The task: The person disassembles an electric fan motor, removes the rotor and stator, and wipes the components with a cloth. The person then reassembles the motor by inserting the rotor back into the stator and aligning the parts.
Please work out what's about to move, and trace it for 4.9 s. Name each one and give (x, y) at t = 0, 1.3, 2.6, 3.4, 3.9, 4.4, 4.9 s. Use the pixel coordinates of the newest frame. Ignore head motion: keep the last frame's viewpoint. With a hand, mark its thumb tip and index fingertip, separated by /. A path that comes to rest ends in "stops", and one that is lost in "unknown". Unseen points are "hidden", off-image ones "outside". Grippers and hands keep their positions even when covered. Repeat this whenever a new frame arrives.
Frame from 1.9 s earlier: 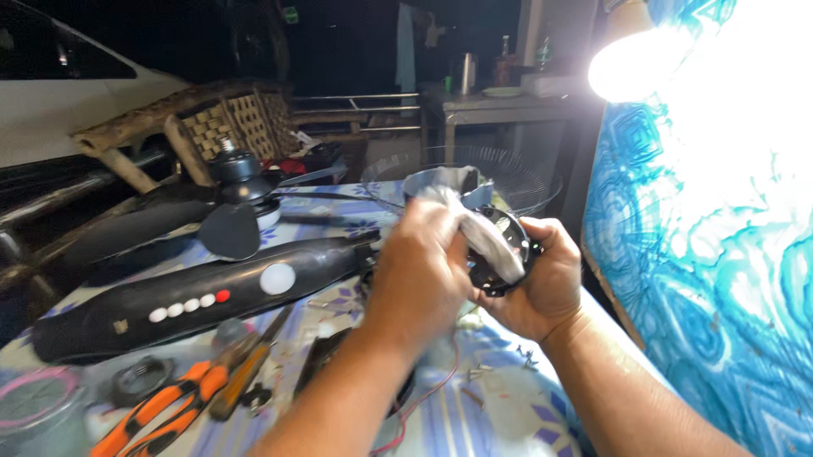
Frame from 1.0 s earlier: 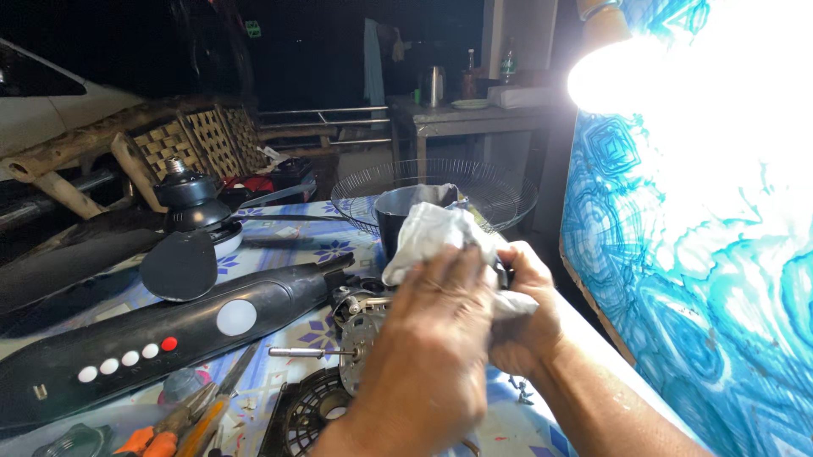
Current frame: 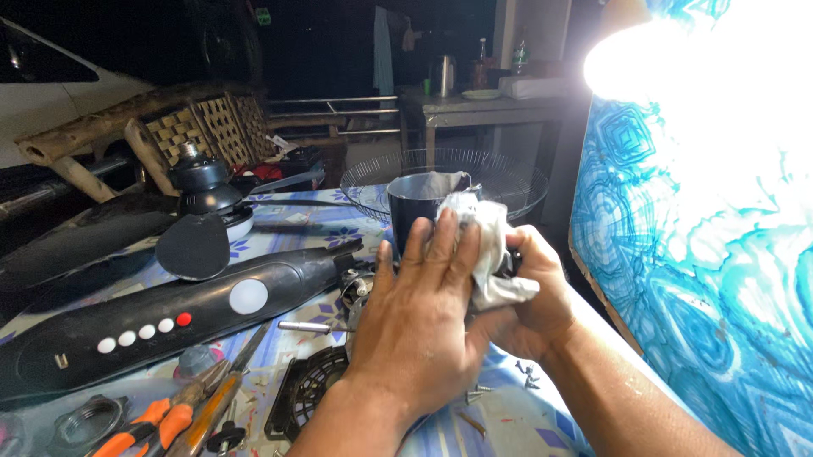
stained white cloth: (485, 248) (491, 261) (459, 252) (421, 248) (458, 254) (477, 273) (491, 271)
black perforated motor end cover: (507, 263) (507, 246) (475, 240) (465, 265) (496, 253) (499, 244) (494, 236)
left hand: (508, 321)/(473, 231) (486, 309)/(465, 235) (453, 284)/(428, 200) (427, 236)/(436, 250) (445, 263)/(448, 226) (466, 332)/(478, 258) (484, 321)/(504, 266)
right hand: (506, 228)/(450, 235) (510, 224)/(461, 234) (495, 195)/(424, 231) (482, 206)/(448, 222) (501, 209)/(466, 212) (512, 204)/(482, 211) (521, 213)/(488, 228)

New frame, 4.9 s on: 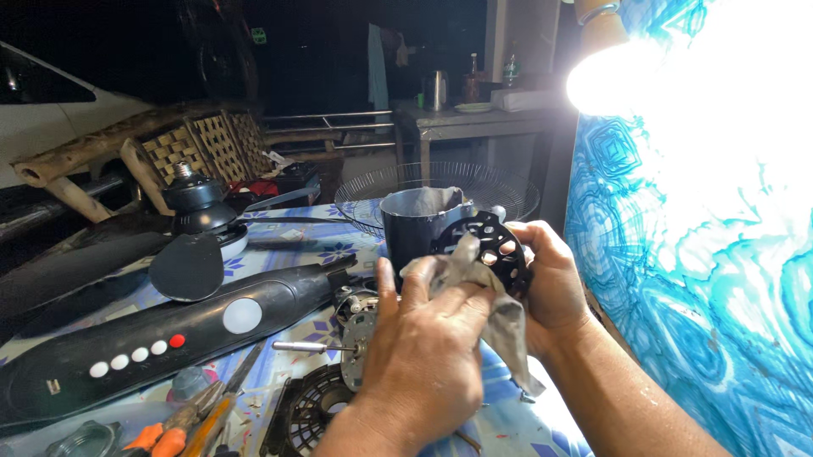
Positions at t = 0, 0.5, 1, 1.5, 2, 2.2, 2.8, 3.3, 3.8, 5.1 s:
stained white cloth: (485, 289) (444, 250) (454, 238) (438, 247) (441, 254) (461, 270) (431, 261) (438, 274) (471, 284) (465, 280)
black perforated motor end cover: (488, 254) (495, 256) (499, 269) (493, 291) (491, 272) (497, 263) (476, 285) (475, 289) (486, 261) (487, 260)
left hand: (479, 340)/(498, 284) (442, 328)/(449, 276) (472, 341)/(487, 248) (420, 328)/(456, 255) (442, 321)/(441, 304) (443, 313)/(450, 308) (416, 292)/(422, 273) (440, 313)/(431, 279) (469, 340)/(478, 294) (476, 332)/(499, 286)
right hand: (513, 230)/(482, 245) (511, 226)/(478, 233) (497, 230)/(449, 240) (495, 234)/(453, 255) (496, 236)/(472, 249) (498, 222)/(474, 239) (495, 227)/(473, 255) (479, 241)/(458, 264) (505, 224)/(489, 242) (508, 235)/(486, 252)

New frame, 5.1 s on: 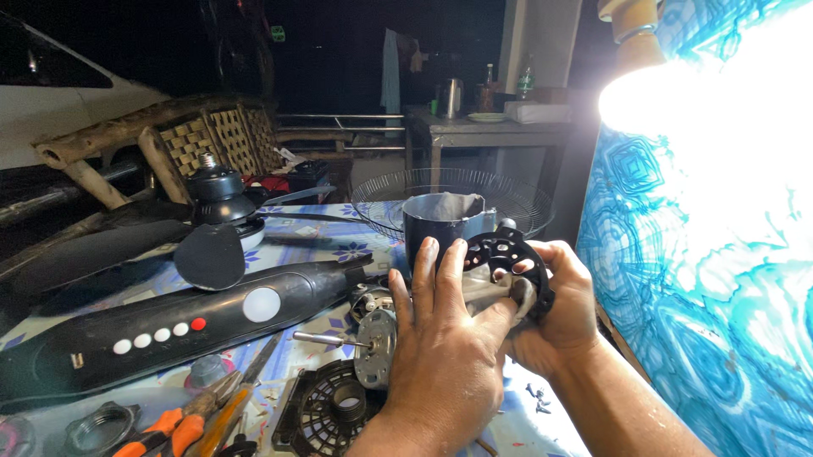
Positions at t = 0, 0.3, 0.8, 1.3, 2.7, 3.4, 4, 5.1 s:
stained white cloth: (486, 288) (482, 278) (475, 259) (527, 303) (526, 324) (509, 314) (502, 296) (483, 284)
black perforated motor end cover: (508, 269) (502, 265) (515, 282) (515, 275) (509, 287) (510, 286) (529, 281) (512, 294)
left hand: (496, 340)/(521, 295) (470, 319)/(479, 309) (455, 292)/(454, 264) (507, 350)/(519, 309) (507, 345)/(505, 341) (532, 355)/(518, 299) (500, 312)/(499, 293) (473, 292)/(473, 286)
right hand: (531, 245)/(508, 261) (546, 229)/(495, 243) (540, 234)/(508, 249) (537, 235)/(513, 251) (528, 244)/(495, 257) (530, 244)/(496, 257) (552, 242)/(503, 244) (526, 251)/(495, 276)

